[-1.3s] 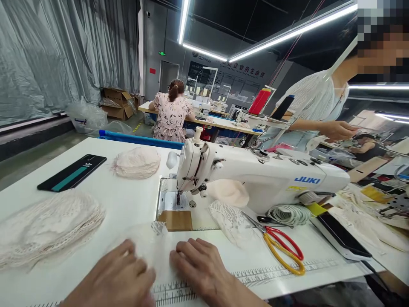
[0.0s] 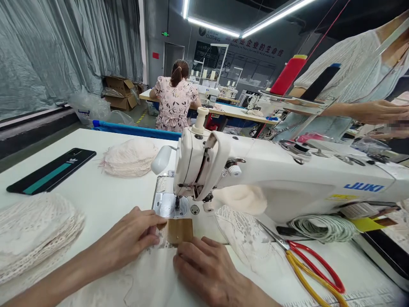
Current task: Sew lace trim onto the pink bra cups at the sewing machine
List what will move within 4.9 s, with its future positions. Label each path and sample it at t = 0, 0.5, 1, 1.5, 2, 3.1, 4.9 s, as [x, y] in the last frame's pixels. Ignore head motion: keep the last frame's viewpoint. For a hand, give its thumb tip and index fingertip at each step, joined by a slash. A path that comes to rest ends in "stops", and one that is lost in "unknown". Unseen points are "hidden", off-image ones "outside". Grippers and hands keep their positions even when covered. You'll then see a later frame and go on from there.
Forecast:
white lace piece with loose thread: [146, 273] [152, 249] [146, 233] [144, 225] [152, 207] [148, 197] hidden
left hand: [157, 231]/[168, 226] [164, 216]/[175, 209] [158, 198]/[166, 197] unknown
right hand: [185, 260]/[177, 266] [185, 245]/[181, 251] [183, 247]/[179, 247] [179, 248]/[178, 242] [170, 256]/[177, 224] [174, 250]/[178, 226] unknown

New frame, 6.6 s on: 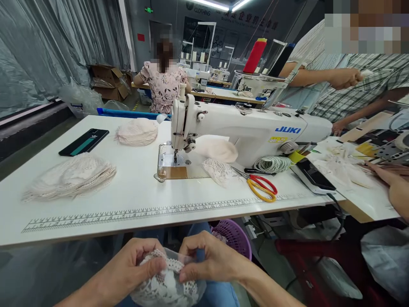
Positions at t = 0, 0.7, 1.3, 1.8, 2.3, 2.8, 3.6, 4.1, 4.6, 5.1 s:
white lace piece with loose thread: [166, 281] [167, 275] [167, 276] [170, 275] [170, 266] [140, 195] [161, 167] [164, 160] [163, 161] [159, 157]
left hand: [173, 261]/[164, 272] [176, 266]/[169, 276] [170, 269]/[157, 285] [174, 264]/[171, 277] [174, 258]/[171, 271] [162, 172]/[158, 177] [170, 151]/[168, 156] unknown
right hand: [177, 294]/[182, 274] [171, 275]/[179, 270] [169, 281]/[179, 273] [172, 276]/[180, 273] [170, 270]/[178, 268] [167, 183]/[171, 184] [179, 170]/[174, 171] [179, 168]/[175, 168] stops

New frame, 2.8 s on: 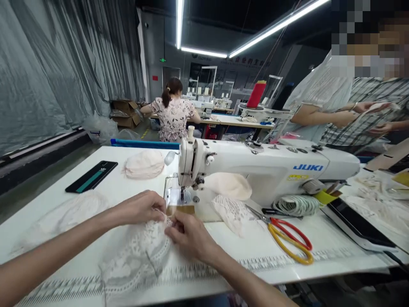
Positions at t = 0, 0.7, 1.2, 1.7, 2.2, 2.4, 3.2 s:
white lace piece with loose thread: [137, 254] [164, 209] [168, 201] [167, 200] [163, 196] [164, 191] [164, 191]
left hand: [166, 220]/[161, 226] [175, 187]/[173, 193] unknown
right hand: [170, 233]/[175, 236] [184, 214]/[179, 214] [185, 212]/[180, 211] [185, 212]/[180, 206] [186, 214]/[180, 209] [187, 211]/[181, 211] [188, 209]/[184, 209]

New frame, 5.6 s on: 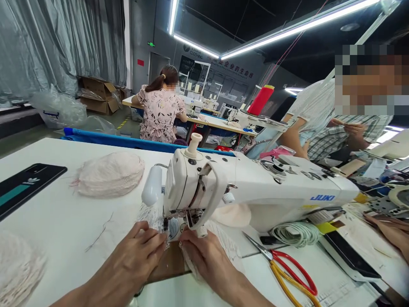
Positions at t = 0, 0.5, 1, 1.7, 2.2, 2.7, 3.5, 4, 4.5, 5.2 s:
white lace piece: [214, 245] [206, 239] stops
right hand: [187, 240]/[181, 247] [180, 243]/[170, 245] [179, 247]/[169, 244] [174, 257]/[166, 257] [178, 252]/[170, 246] [182, 244]/[173, 244] [182, 246]/[171, 242] [179, 246]/[173, 246] [178, 248]/[172, 245] [177, 249]/[172, 245]

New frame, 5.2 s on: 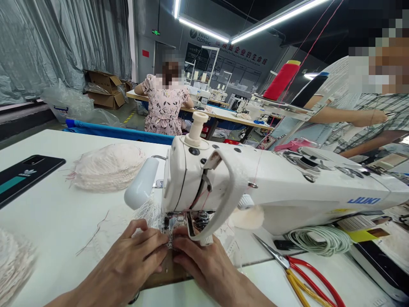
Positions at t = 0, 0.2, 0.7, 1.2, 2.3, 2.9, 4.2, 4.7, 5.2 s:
left hand: [172, 255]/[172, 248] [170, 252]/[172, 248] [169, 256]/[170, 250] [168, 258]/[169, 255] [158, 253]/[169, 252] [161, 253]/[173, 249] [164, 251]/[168, 251] stops

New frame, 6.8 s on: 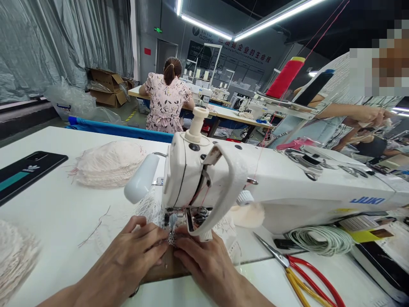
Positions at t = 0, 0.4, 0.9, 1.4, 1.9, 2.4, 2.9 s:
white lace piece with loose thread: hidden [130, 218] [130, 218] [130, 218] [131, 217] [136, 230] [135, 229]
right hand: [179, 248]/[174, 246] [179, 248]/[174, 245] [177, 250]/[174, 245] [183, 244]/[178, 239] [177, 248]/[168, 241] stops

